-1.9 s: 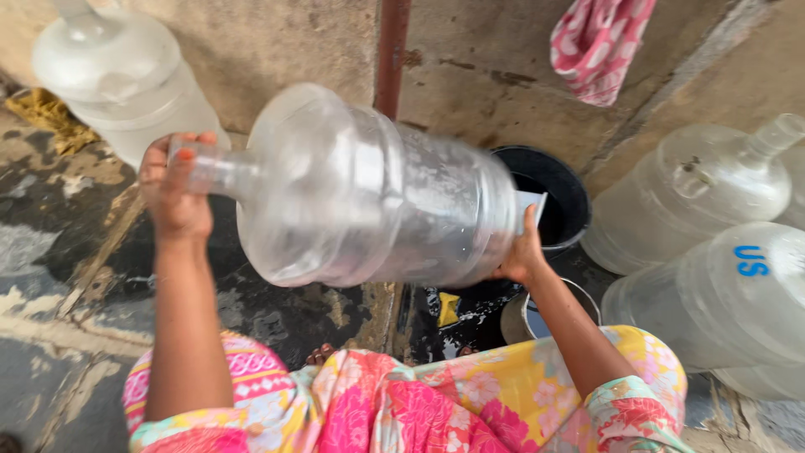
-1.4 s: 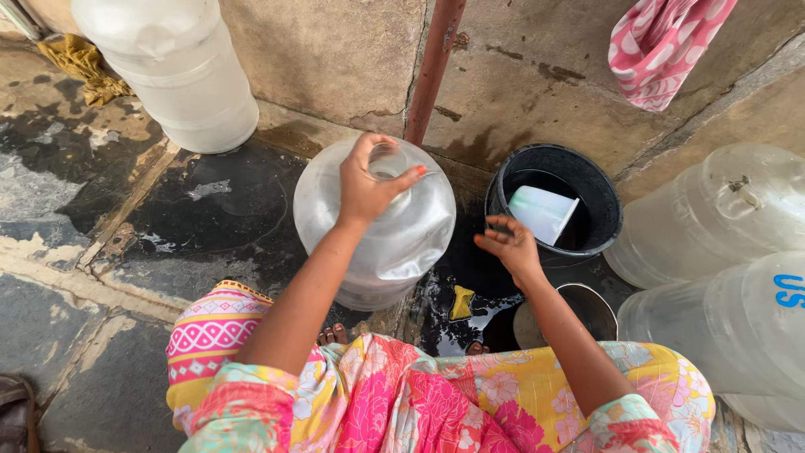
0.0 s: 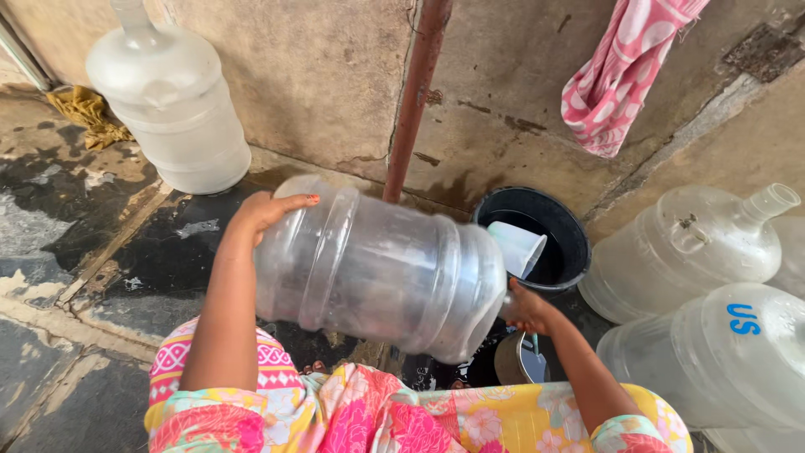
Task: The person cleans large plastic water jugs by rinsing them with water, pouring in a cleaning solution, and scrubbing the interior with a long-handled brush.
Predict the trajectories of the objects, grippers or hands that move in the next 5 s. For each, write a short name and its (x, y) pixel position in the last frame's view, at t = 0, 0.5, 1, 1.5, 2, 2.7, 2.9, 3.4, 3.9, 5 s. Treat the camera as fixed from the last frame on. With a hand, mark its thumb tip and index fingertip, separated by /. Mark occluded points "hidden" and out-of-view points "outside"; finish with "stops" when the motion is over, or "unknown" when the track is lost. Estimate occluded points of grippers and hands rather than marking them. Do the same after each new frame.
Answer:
large clear plastic water jug: (377, 268) (458, 160) (403, 267) (481, 157) (408, 275) (433, 180) (403, 284) (483, 155) (401, 271) (446, 258)
left hand: (313, 199)/(293, 201) (350, 243)/(292, 121) (335, 205)/(296, 215) (354, 248)/(292, 127) (338, 206)/(310, 220) (331, 179)/(310, 146) (343, 218)/(312, 226) (359, 224)/(313, 126) (339, 204)/(292, 214) (392, 193)/(366, 194)
right hand: (512, 272)/(506, 311) (615, 212)/(594, 194) (536, 281)/(533, 286) (712, 212)/(674, 193) (545, 265)/(542, 305) (603, 228)/(586, 223) (534, 277)/(520, 310) (660, 213)/(639, 203) (541, 269)/(528, 300) (603, 278)/(583, 302)

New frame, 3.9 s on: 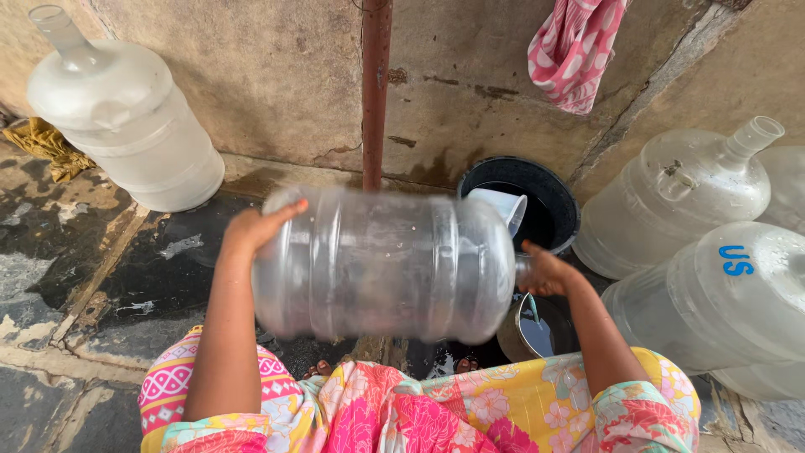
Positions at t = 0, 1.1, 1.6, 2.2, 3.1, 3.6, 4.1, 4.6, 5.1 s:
large clear plastic water jug: (384, 264) (427, 246) (471, 140) (407, 237) (397, 271) (449, 137) (401, 262) (438, 136) (403, 241)
left hand: (307, 205)/(261, 221) (359, 188)/(333, 191) (334, 256)/(251, 122) (320, 197)/(287, 200) (327, 212)/(300, 226) (345, 244)/(252, 119) (323, 198)/(280, 205) (311, 185)/(263, 111) (319, 202)/(283, 201)
right hand: (526, 243)/(516, 275) (587, 244)/(570, 270) (725, 197)/(668, 186) (546, 242)/(541, 258) (529, 252)/(525, 295) (628, 178)/(590, 164) (531, 252)/(525, 263) (644, 194)/(622, 177) (557, 221)/(546, 248)

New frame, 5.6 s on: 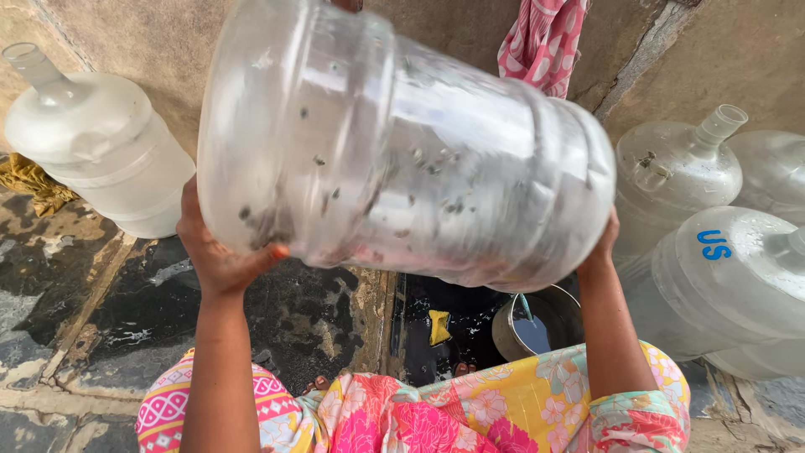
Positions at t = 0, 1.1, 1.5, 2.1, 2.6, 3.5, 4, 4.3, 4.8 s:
large clear plastic water jug: (405, 148) (408, 199) (412, 250) (419, 168) (395, 171) (398, 218) (422, 157) (381, 268) (384, 137)
left hand: (286, 245)/(226, 162) (301, 202)/(285, 181) (332, 205)/(315, 214) (305, 230)/(248, 155) (262, 208)/(243, 160) (290, 216)/(277, 202) (292, 293)/(229, 185) (293, 231)/(258, 247) (281, 254)/(151, 167)
right hand: (593, 193)/(576, 185) (575, 231)/(589, 211) (560, 242)/(552, 264) (608, 207)/(578, 204) (593, 205)/(575, 203) (563, 207)/(548, 228) (610, 182)/(564, 179) (536, 231)/(526, 268) (605, 186)/(578, 170)

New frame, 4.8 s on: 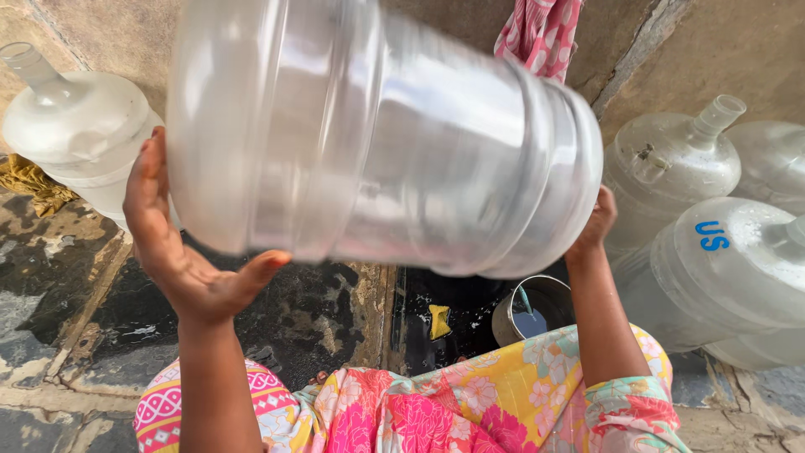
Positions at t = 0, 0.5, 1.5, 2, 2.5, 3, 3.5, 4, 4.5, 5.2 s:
large clear plastic water jug: (381, 136) (387, 286) (379, 285) (435, 158) (373, 270) (396, 162) (384, 281) (405, 164) (376, 268) (431, 155)
left hand: (281, 248)/(154, 164) (306, 235)/(263, 235) (295, 232)/(257, 253) (334, 298)/(234, 186) (286, 228)/(256, 246) (259, 247)/(214, 177) (294, 235)/(264, 258) (285, 270)/(213, 179) (285, 232)/(250, 241) (317, 261)/(251, 174)
right hand: (598, 184)/(572, 168) (519, 242)/(515, 260) (518, 253)/(509, 261) (604, 179)/(572, 178) (517, 242)/(515, 268) (601, 186)/(576, 175) (521, 240)/(516, 259) (579, 177)/(549, 176) (519, 236)/(525, 270) (601, 198)/(575, 188)

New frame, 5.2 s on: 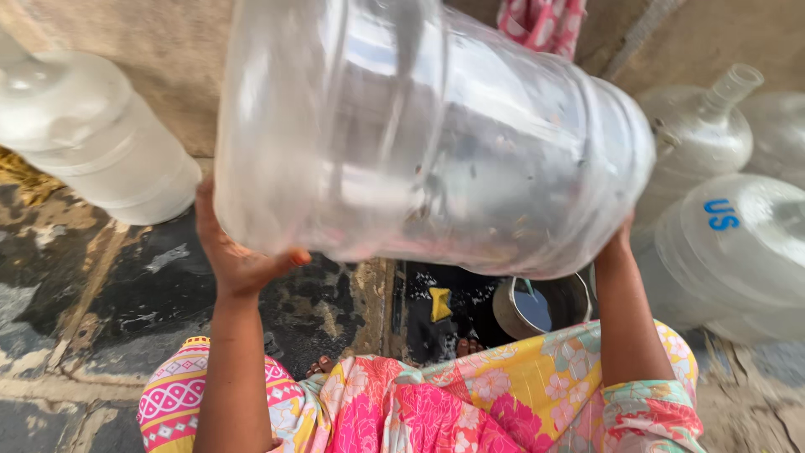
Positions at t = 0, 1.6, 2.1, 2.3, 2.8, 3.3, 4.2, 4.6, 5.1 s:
large clear plastic water jug: (428, 136) (672, 136) (603, 160) (635, 108) (746, 135) (713, 175) (756, 134) (653, 101) (715, 167)
right hand: (609, 177)/(582, 167) (556, 197)/(540, 187) (564, 201)/(548, 191) (561, 199)/(546, 190) (581, 230)/(566, 218) (597, 245)/(583, 232) (600, 251)/(591, 236) (594, 218)/(582, 206) (589, 227)/(579, 216)

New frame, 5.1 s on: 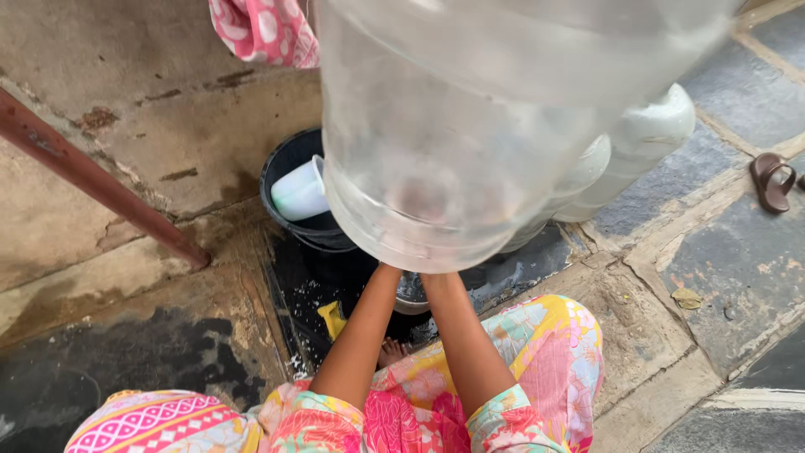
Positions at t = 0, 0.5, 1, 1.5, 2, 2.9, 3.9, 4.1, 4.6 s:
large clear plastic water jug: (484, 101) (495, 95) (455, 65) (453, 99) (401, 120) (124, 251) (247, 279) stops
white plastic mug: (302, 191) (302, 191) (302, 191) (302, 191) (302, 191) (302, 191) (282, 185) (286, 185) (191, 163)
left hand: (441, 202)/(421, 183) (446, 192)/(426, 175) (440, 184)/(420, 171) (436, 210)/(423, 194) (441, 199)/(426, 184) (163, 205)/(207, 166) (244, 273)/(201, 258) (276, 273)/(198, 256) (269, 264)/(200, 250)
right hand: (425, 194)/(416, 186) (432, 207)/(423, 200) (429, 189)/(421, 182) (428, 199)/(420, 194) (436, 198)/(426, 196) (411, 244)/(414, 238) (349, 204)/(357, 202) (359, 192)/(361, 195) (321, 186)/(328, 174)

